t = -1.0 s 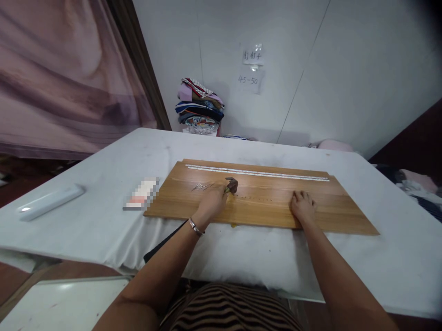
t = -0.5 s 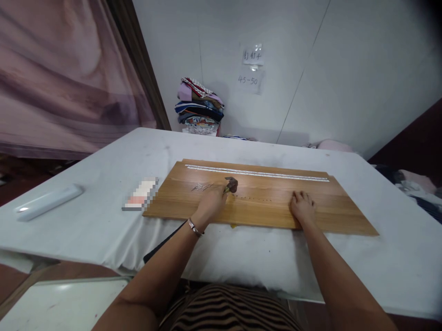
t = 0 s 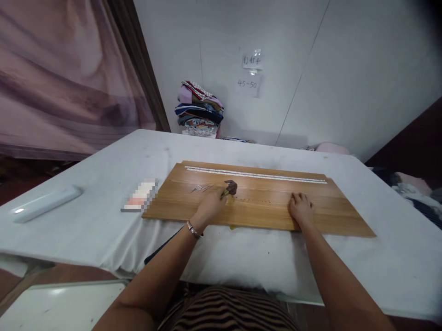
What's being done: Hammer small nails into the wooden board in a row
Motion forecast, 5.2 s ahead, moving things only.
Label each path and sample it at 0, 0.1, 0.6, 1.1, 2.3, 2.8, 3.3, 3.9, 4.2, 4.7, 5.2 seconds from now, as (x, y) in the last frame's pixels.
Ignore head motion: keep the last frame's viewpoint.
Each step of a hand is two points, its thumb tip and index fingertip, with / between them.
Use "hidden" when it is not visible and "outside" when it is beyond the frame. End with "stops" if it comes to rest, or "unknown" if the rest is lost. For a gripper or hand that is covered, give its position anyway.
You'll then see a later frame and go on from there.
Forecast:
claw hammer with yellow and black handle: (197, 218) (197, 218) (235, 204) (259, 220) (250, 237) (251, 234) stops
right hand: (294, 199)/(291, 195) (294, 199)/(291, 195) (247, 192)/(242, 191) (247, 196)/(248, 194) (230, 201)/(237, 206) (231, 200)/(238, 206) unknown

